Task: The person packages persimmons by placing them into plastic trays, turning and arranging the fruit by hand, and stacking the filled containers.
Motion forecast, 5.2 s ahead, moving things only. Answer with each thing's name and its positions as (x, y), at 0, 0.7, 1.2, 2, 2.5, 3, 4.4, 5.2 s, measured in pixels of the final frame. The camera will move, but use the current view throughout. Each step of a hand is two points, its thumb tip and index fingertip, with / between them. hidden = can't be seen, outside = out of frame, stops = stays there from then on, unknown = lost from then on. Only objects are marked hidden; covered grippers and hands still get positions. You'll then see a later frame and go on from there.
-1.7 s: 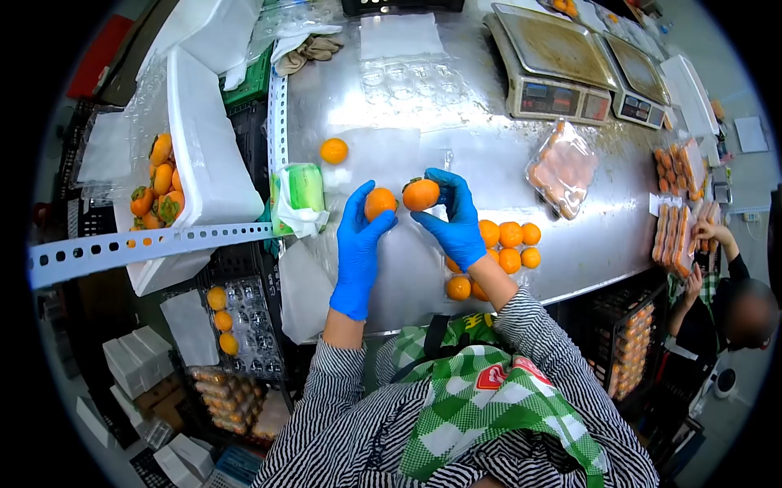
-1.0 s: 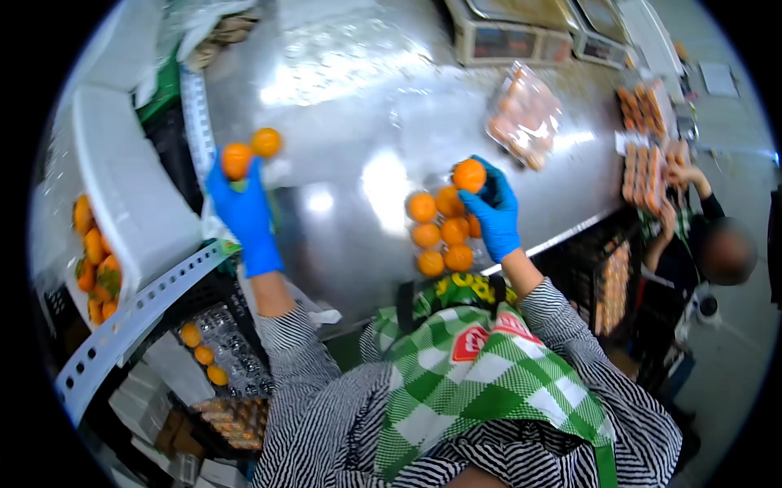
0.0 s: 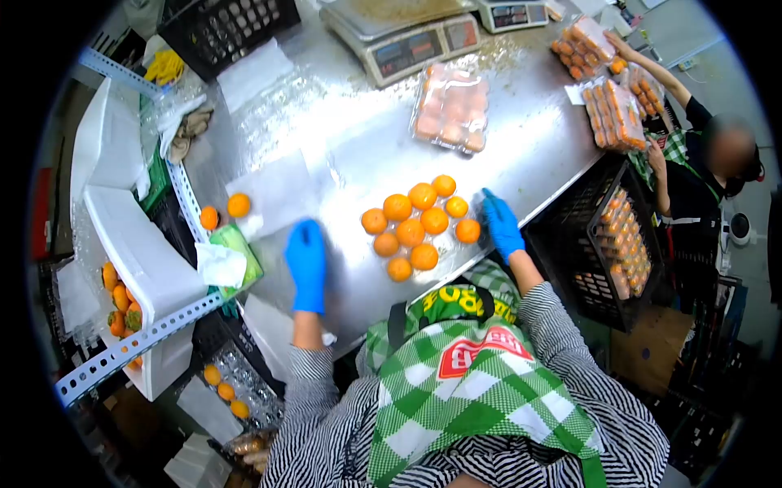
orange persimmon: (468, 231) (468, 231) (441, 271) (475, 65) (436, 15) (442, 6) stops
open clear clamshell of persimmons: (418, 227) (381, 266) (389, 270) (417, 57) (395, 8) stops
closed clear clamshell of persimmons: (451, 109) (451, 109) (451, 109) (451, 109) (451, 109) (451, 118) (458, 155) (458, 155)
orange persimmon: (411, 232) (411, 232) (374, 277) (385, 75) (370, 23) stops
left hand: (311, 227)/(307, 223) (333, 289)/(338, 295) (336, 291)/(354, 277) (363, 56)/(371, 57) (357, 6)/(356, 18) (425, 126)/(413, 132) (393, 191)/(367, 179) (387, 192)/(361, 180)
right hand: (485, 204)/(486, 191) (421, 221)/(418, 216) (421, 211)/(405, 208) (461, 2)/(437, 5) outside (482, 80)/(479, 81) (446, 20)/(442, 10) (378, 6)/outside

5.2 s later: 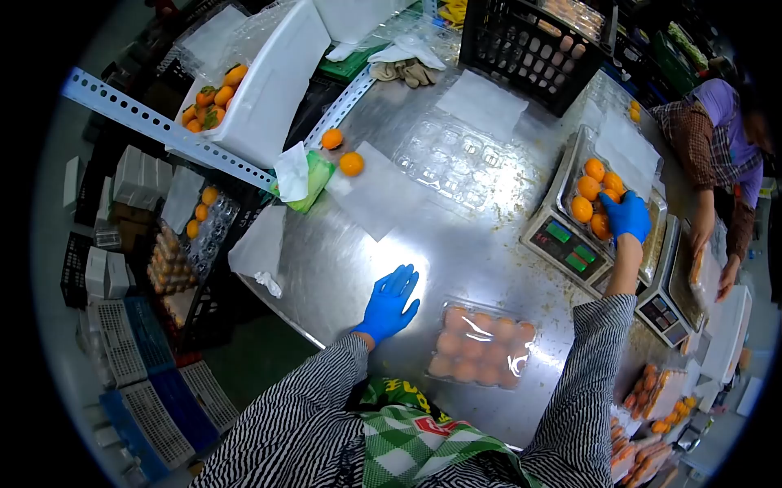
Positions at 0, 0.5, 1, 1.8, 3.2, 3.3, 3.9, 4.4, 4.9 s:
orange persimmon: (589, 188) (589, 188) (546, 217) (499, 243) (476, 244) stops
right hand: (602, 198)/(624, 199) (603, 198)/(622, 200) (566, 227)/(550, 206) (505, 247)/(481, 244) (463, 261)/(500, 241) (465, 266)/(506, 248) (408, 401)/(420, 395) (401, 445)/(408, 441) outside

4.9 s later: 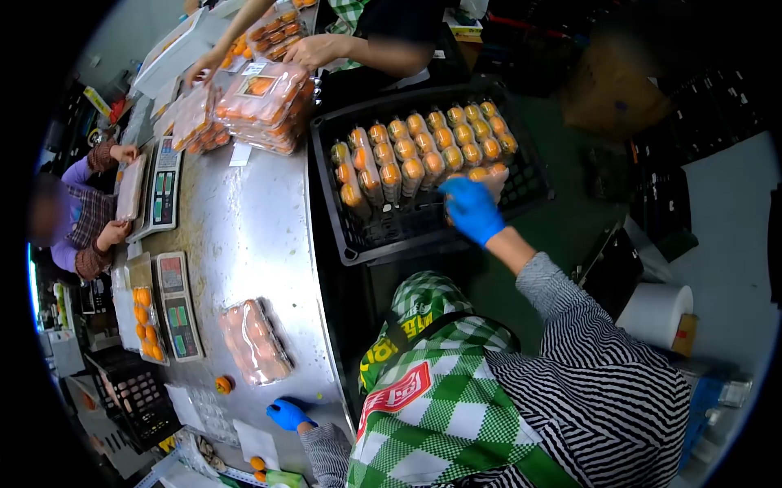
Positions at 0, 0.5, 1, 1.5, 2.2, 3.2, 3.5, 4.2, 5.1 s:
closed clear clamshell of persimmons: (255, 342) (255, 342) (247, 342) (254, 347) (290, 367) (298, 364) stops
clear clamshell of persimmons: (484, 185) (451, 216) (450, 206) (277, 313) (180, 354) (213, 330) (219, 321) (214, 315) (204, 326)
left hand: (274, 400)/(276, 404) (248, 366)/(234, 379) (270, 341)/(224, 342) (249, 351)/(215, 347) (229, 369)/(231, 364) (216, 351)/(221, 355) (228, 351)/(240, 356) (235, 351)/(246, 353) (236, 351)/(242, 346)
right hand: (450, 201)/(446, 190) (477, 216)/(470, 190) (478, 204)/(470, 175) (309, 316)/(287, 265) (193, 332)/(188, 315) (230, 301)/(242, 289) (257, 288)/(253, 283) (249, 316)/(249, 315) (226, 297)/(229, 300)

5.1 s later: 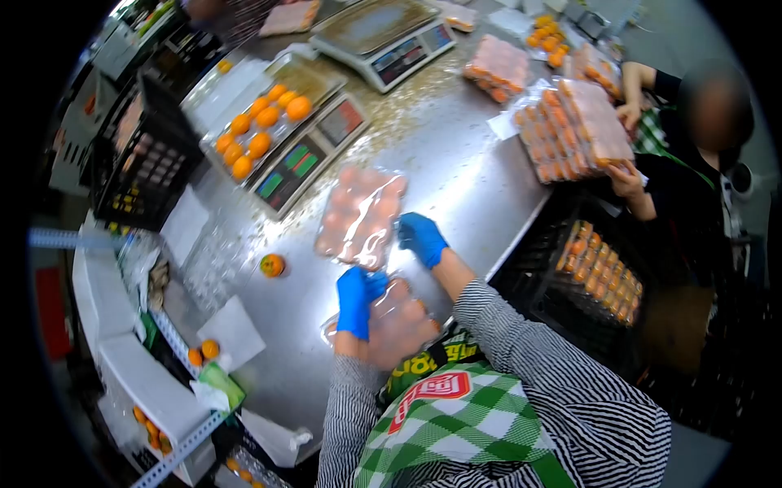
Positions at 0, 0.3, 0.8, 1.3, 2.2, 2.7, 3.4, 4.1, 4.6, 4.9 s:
clear clamshell of persimmons: (360, 217) (359, 216) (359, 221) (363, 222) (386, 218) stops
orange persimmon: hidden hidden (379, 223) (379, 223) (379, 223) (392, 221) (361, 371) outside outside outside
left hand: (359, 268)/(372, 272) (355, 265)/(368, 267) (286, 256)/(291, 258) (279, 265)/(281, 267) (330, 331)/(340, 333) (336, 324)/(348, 323) (360, 298)/(366, 282) (359, 361)/(346, 324) (355, 376)/(341, 348) (339, 387)/(340, 363)
right hand: (403, 216)/(400, 220) (399, 218)/(397, 225) (395, 223)/(394, 229) (408, 214)/(406, 220) (402, 207)/(416, 188) (400, 204)/(405, 183) (390, 264)/(372, 233) (371, 371)/(357, 310) (372, 392)/(354, 344) (370, 390)/(353, 349)

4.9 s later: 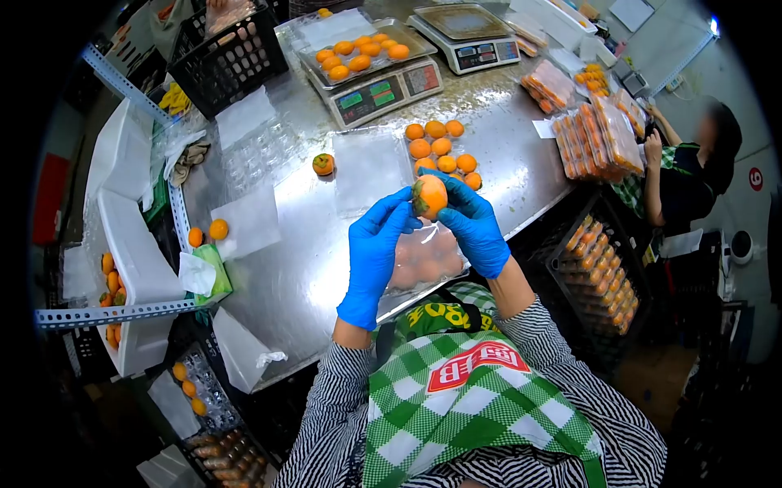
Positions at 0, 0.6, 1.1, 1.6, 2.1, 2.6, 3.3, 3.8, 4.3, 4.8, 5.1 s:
orange persimmon: (429, 196) (385, 194) (387, 175) (387, 179) (348, 202) (349, 199) (298, 226) (206, 216) stops
left hand: (403, 207)/(409, 191) (404, 218)/(378, 186) (402, 197)/(382, 171) (339, 207)/(344, 210) (340, 208)/(337, 200) (294, 265)/(300, 265) (314, 237)/(292, 213) (211, 218)/(198, 212) (240, 211)/(239, 216) (376, 226)/(372, 218) (397, 220)/(391, 214)
right hand: (435, 213)/(431, 174) (425, 193)/(393, 195) (423, 185)/(399, 188) (410, 177)/(388, 194) (369, 196)/(358, 214) (371, 191)/(357, 209) (314, 230)/(318, 242) (357, 219)/(350, 222) (443, 202)/(441, 197) (475, 184)/(484, 168) (459, 192)/(465, 168)

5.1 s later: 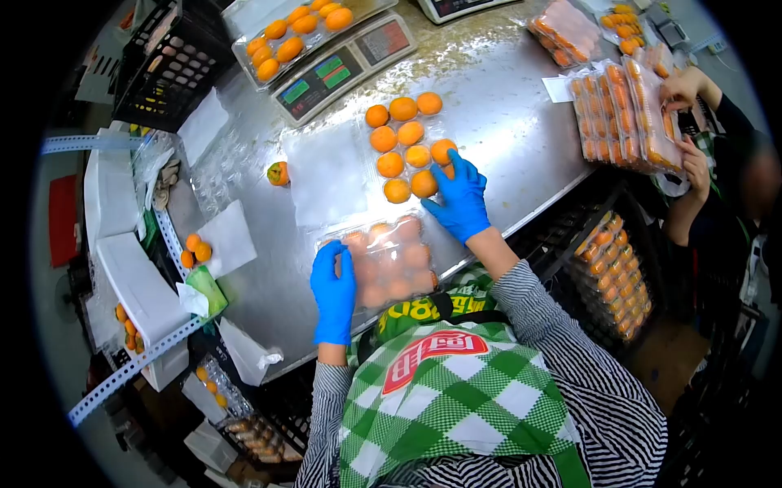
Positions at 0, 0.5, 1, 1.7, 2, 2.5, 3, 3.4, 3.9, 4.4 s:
orange persimmon: (444, 151) (444, 151) (444, 147) (411, 176) (402, 176) (377, 204) (377, 221) (366, 245) (421, 201) (456, 209)
left hand: (345, 254)/(340, 246) (355, 260)/(351, 256) (381, 231)/(377, 224) (424, 194)/(395, 156) (407, 201)/(381, 175) (362, 213)/(361, 188) (381, 244)/(356, 199) (358, 262)/(346, 218) (262, 287)/(269, 269) (304, 279)/(314, 272)
right hand: (428, 199)/(435, 169) (447, 162)/(453, 132) (446, 146)/(449, 137) (426, 179)/(405, 158) (415, 192)/(403, 152) (392, 233)/(375, 176) (390, 247)/(374, 195) (378, 267)/(363, 224) (418, 226)/(421, 190) (439, 225)/(460, 193)

